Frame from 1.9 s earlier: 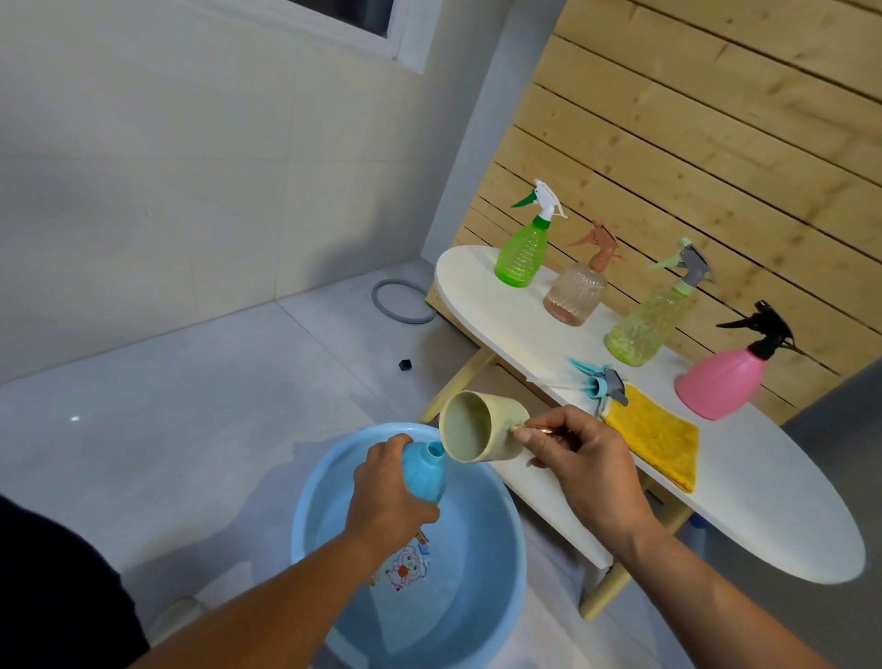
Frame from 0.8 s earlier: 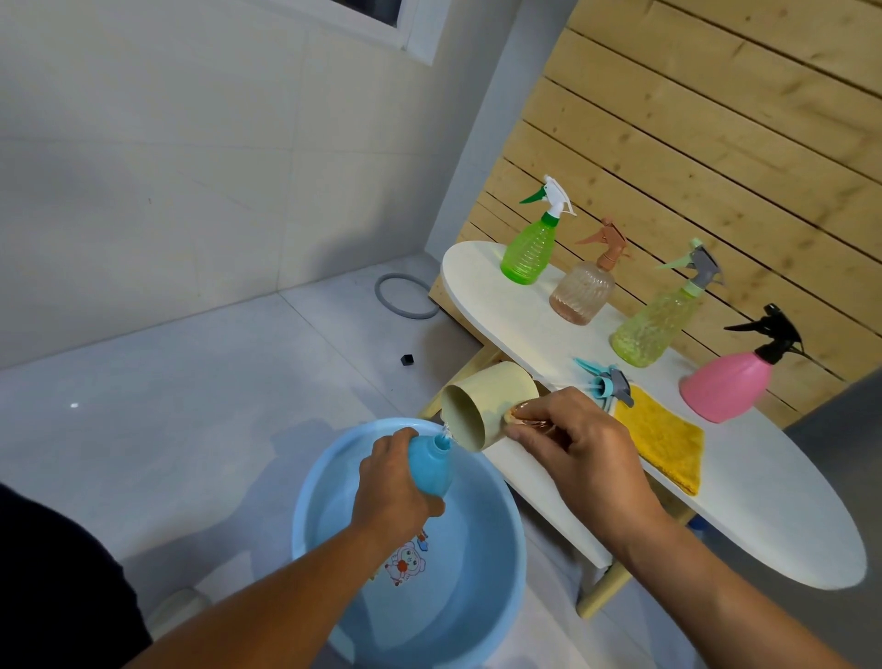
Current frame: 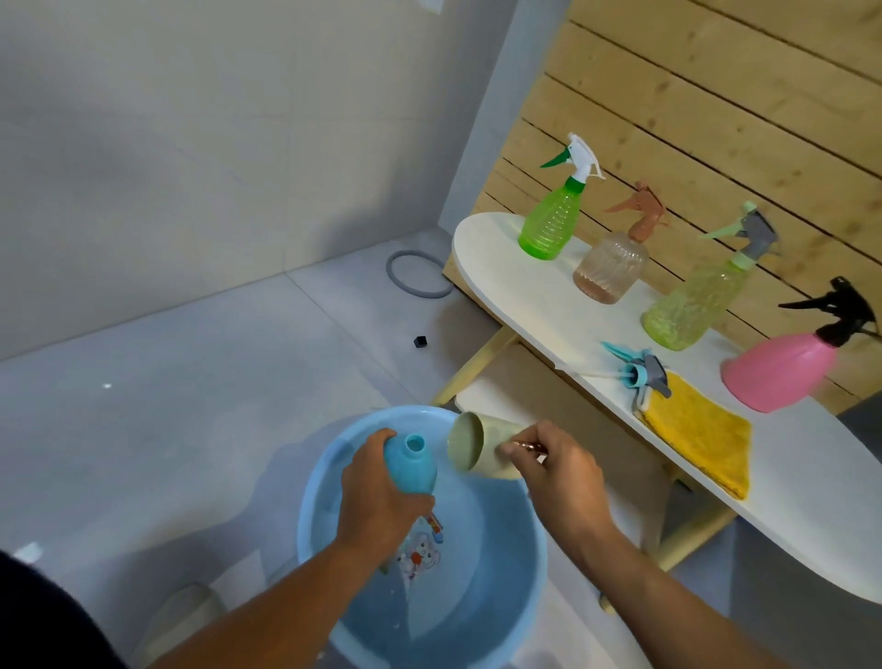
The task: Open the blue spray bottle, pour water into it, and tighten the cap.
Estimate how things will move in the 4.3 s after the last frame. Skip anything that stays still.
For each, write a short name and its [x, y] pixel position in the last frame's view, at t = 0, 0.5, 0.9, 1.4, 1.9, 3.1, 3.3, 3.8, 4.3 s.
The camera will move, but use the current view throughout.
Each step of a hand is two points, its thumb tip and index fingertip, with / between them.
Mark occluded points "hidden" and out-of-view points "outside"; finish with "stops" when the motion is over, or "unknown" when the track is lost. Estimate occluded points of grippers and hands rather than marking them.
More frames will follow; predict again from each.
blue spray bottle body: [411, 465] [394, 466] [383, 463] [379, 469] [399, 472] [412, 465] stops
cream mug with gold ring handle: [488, 446] [448, 479] [411, 460] [395, 442] [458, 419] [463, 412] [461, 411] stops
left hand: [440, 501]/[400, 436] [420, 492]/[391, 433] [416, 494]/[385, 431] [410, 499]/[382, 445] [424, 508]/[389, 447] [435, 502]/[399, 435] stops
right hand: [507, 443]/[518, 454] [458, 471]/[466, 475] [414, 466]/[418, 471] [428, 445]/[428, 455] [498, 427]/[499, 433] [497, 429]/[499, 425] [494, 431]/[494, 425] [488, 441]/[488, 428] [484, 445]/[485, 437]

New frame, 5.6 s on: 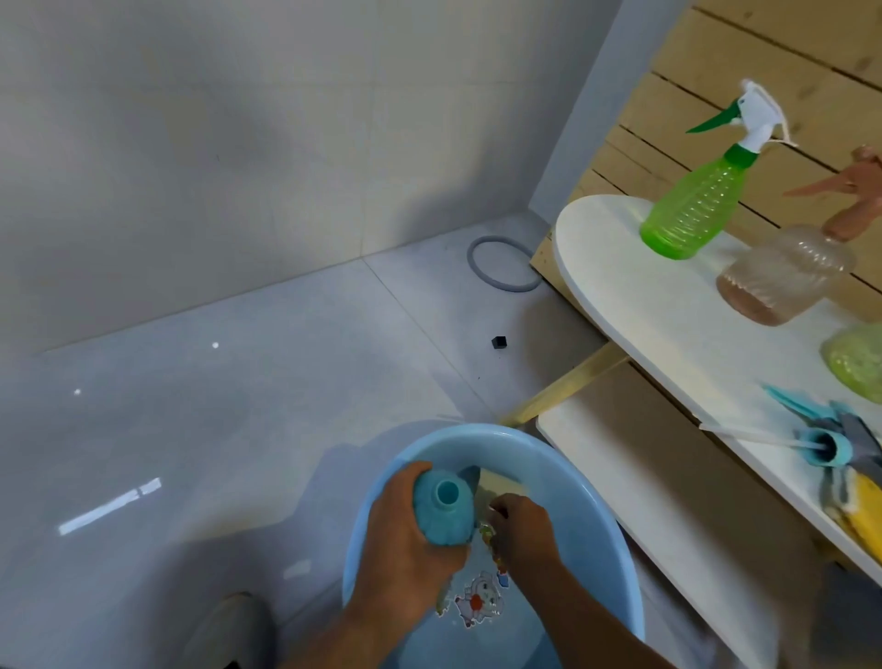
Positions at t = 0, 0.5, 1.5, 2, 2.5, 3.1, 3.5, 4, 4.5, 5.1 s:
blue spray bottle body: [444, 508] [458, 484] [508, 504] [518, 498] [522, 495] [524, 496] [526, 492] [525, 491] [531, 501] [540, 490]
cream mug with gold ring handle: [496, 494] [514, 502] [661, 567] [736, 633] outside outside hidden hidden outside [773, 391]
left hand: [469, 557]/[439, 480] [485, 528]/[449, 446] [543, 578]/[503, 461] [551, 564]/[510, 447] [553, 560]/[512, 444] [557, 553]/[510, 441] [559, 551]/[511, 440] [560, 556]/[513, 443] [575, 560]/[517, 451] [584, 558]/[532, 441]
right hand: [494, 516]/[488, 524] [478, 519]/[466, 531] [719, 484]/[714, 492] [741, 479]/[767, 487] [736, 477]/[769, 485] [725, 480]/[766, 488] [724, 484]/[752, 486] [736, 471]/[767, 476] [756, 509]/[766, 515] [824, 346]/[821, 375]

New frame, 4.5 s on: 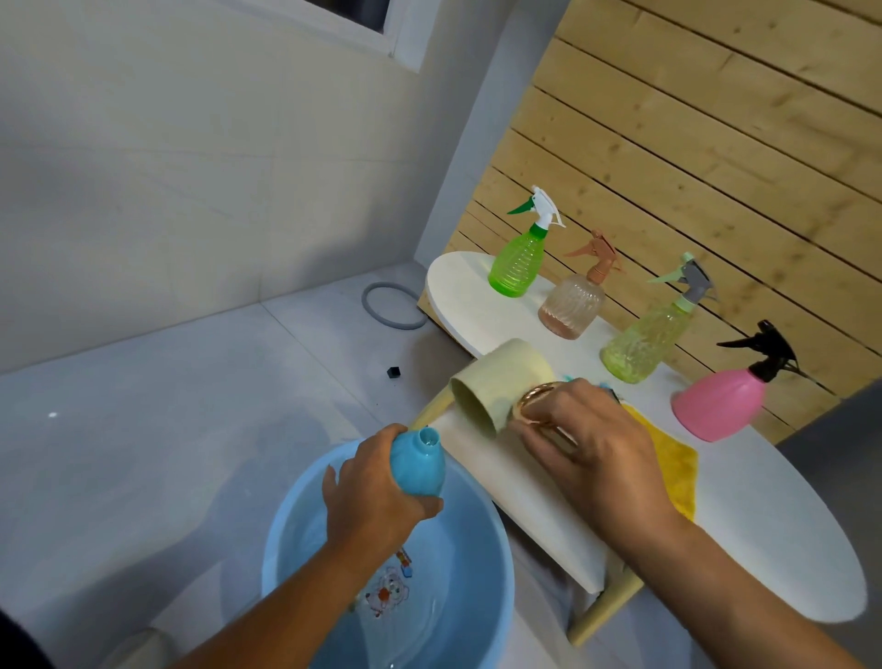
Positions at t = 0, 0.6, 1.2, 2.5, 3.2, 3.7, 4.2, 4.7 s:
blue spray bottle body: [418, 463] [423, 453] [420, 440] [441, 446] [436, 449] [441, 445] [442, 451] [463, 436]
blue and grey spray head: hidden hidden hidden [590, 400] [572, 297] [502, 341] [472, 399] [489, 370]
cream mug with gold ring handle: [502, 386] [494, 344] [478, 295] stops
left hand: [449, 498]/[406, 431] [454, 492]/[416, 420] [449, 477]/[415, 410] [468, 487]/[432, 409] [467, 487]/[425, 411] [472, 483]/[430, 407] [471, 485]/[431, 412] [492, 483]/[463, 399]
right hand: [522, 416]/[527, 419] [559, 336]/[560, 351] [520, 300]/[524, 309] [586, 382]/[608, 416] [547, 305]/[554, 313] [475, 361]/[502, 368] [460, 421]/[469, 409] [474, 401]/[488, 387]

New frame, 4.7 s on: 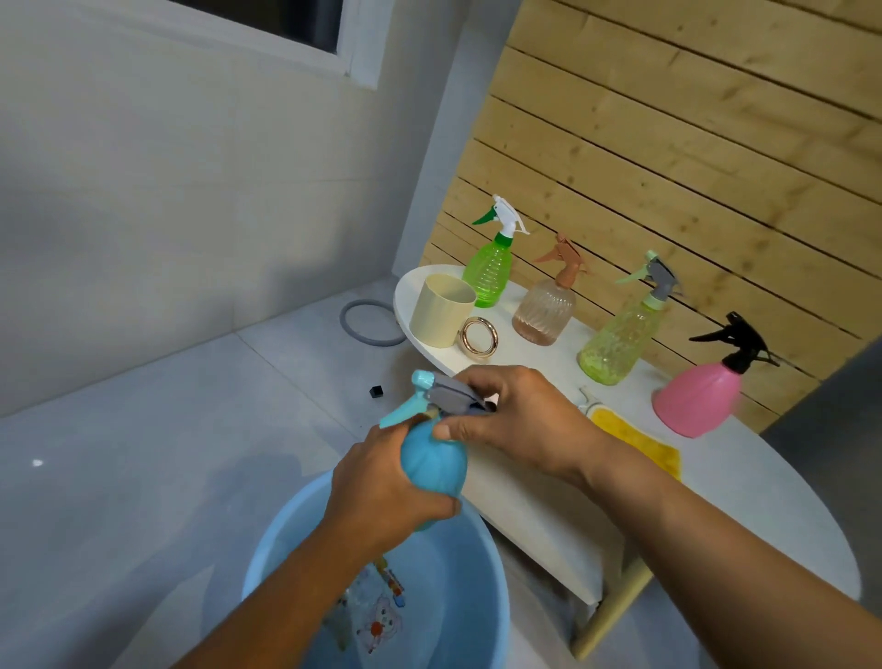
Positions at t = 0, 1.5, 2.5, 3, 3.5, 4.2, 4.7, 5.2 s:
blue spray bottle body: [433, 461] [552, 368] [556, 369] [556, 373] [559, 372] [564, 372] [703, 356] [820, 426]
blue and grey spray head: [444, 396] [584, 307] [593, 311] [596, 310] [597, 311] [594, 314] [756, 272] [871, 354]
left hand: [464, 509]/[432, 421] [586, 401]/[554, 329] [589, 393]/[552, 339] [582, 396]/[555, 346] [592, 399]/[557, 351] [592, 408]/[570, 358] [698, 401]/[683, 334] [758, 460]/[785, 416]
right hand: [436, 427]/[451, 409] [572, 329]/[609, 296] [580, 329]/[631, 304] [581, 329]/[639, 311] [585, 329]/[641, 312] [581, 334]/[622, 317] [740, 300]/[786, 274] [843, 374]/outside

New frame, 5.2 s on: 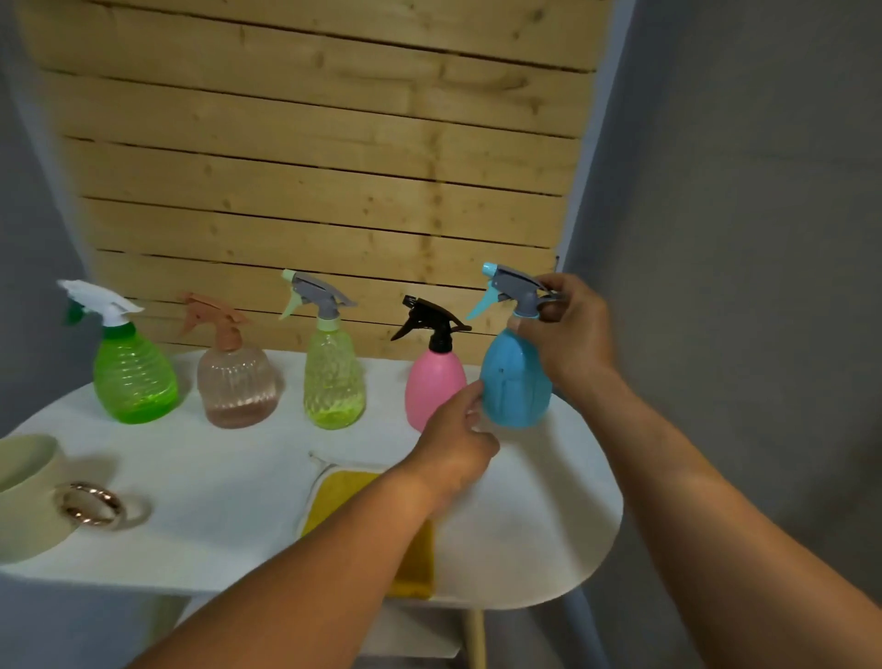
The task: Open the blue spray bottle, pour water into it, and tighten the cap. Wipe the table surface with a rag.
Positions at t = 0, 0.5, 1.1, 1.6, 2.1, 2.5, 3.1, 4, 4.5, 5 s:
blue spray bottle body: [515, 381] [527, 410] stops
blue and grey spray head: [517, 290] [532, 335] [537, 333] stops
cream mug with gold ring handle: [30, 497] [30, 497] [30, 497] [30, 497] [30, 497] [30, 497] [26, 489] outside outside outside
yellow rag: [365, 524] [365, 524] [365, 524] [365, 524] [365, 524] [374, 536] [361, 528] [49, 484] [88, 517] [225, 518]
left hand: [484, 446]/[493, 380] [506, 467]/[511, 401] [507, 463]/[507, 399] [431, 448]/[439, 399] [201, 507]/[238, 432] [69, 500]/[29, 397] [63, 505]/outside outside outside [29, 520]/outside
right hand: [506, 321]/[528, 283] [528, 354]/[546, 326] [533, 355]/[554, 328] [510, 358]/[527, 340] [321, 521]/[322, 532] [315, 495]/[351, 454] [321, 492]/[342, 449] [10, 476]/[41, 437] [43, 512]/[89, 458] [193, 493]/[227, 444]

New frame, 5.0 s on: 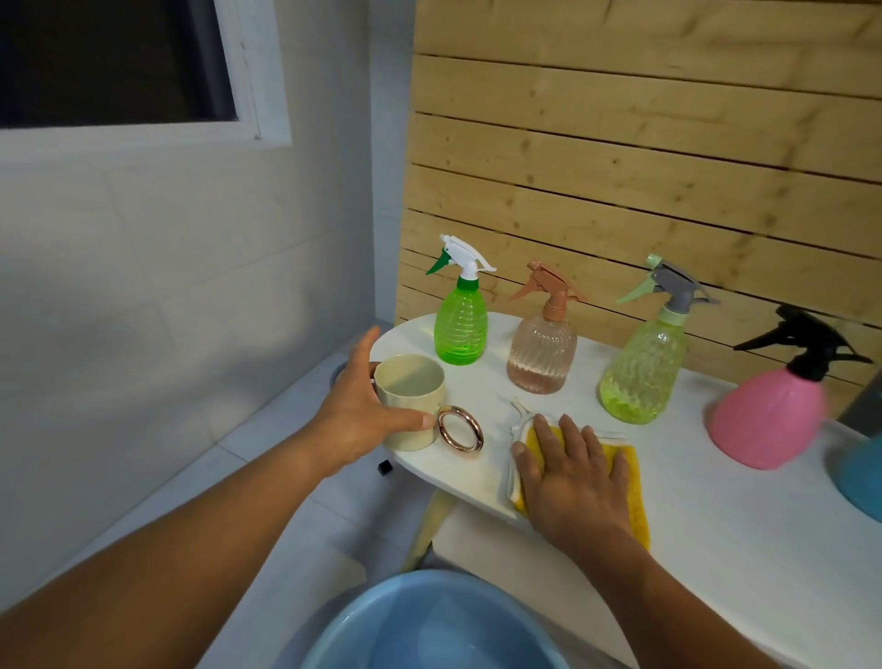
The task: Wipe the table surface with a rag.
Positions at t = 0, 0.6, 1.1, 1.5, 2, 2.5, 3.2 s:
yellow rag: [584, 483] [585, 485] [698, 530] outside outside [810, 601] [721, 551]
left hand: [442, 428]/[380, 328] [459, 426]/[379, 320] [551, 467]/[569, 425] [566, 485]/[553, 465] [558, 481]/[552, 459] [559, 477]/[559, 452] [559, 472]/[562, 436]
right hand: [524, 444]/[543, 407] [522, 444]/[543, 408] [608, 473]/[626, 437] [817, 536]/[821, 497] [840, 546]/[851, 509] [690, 517]/[711, 478] [623, 482]/[642, 444]

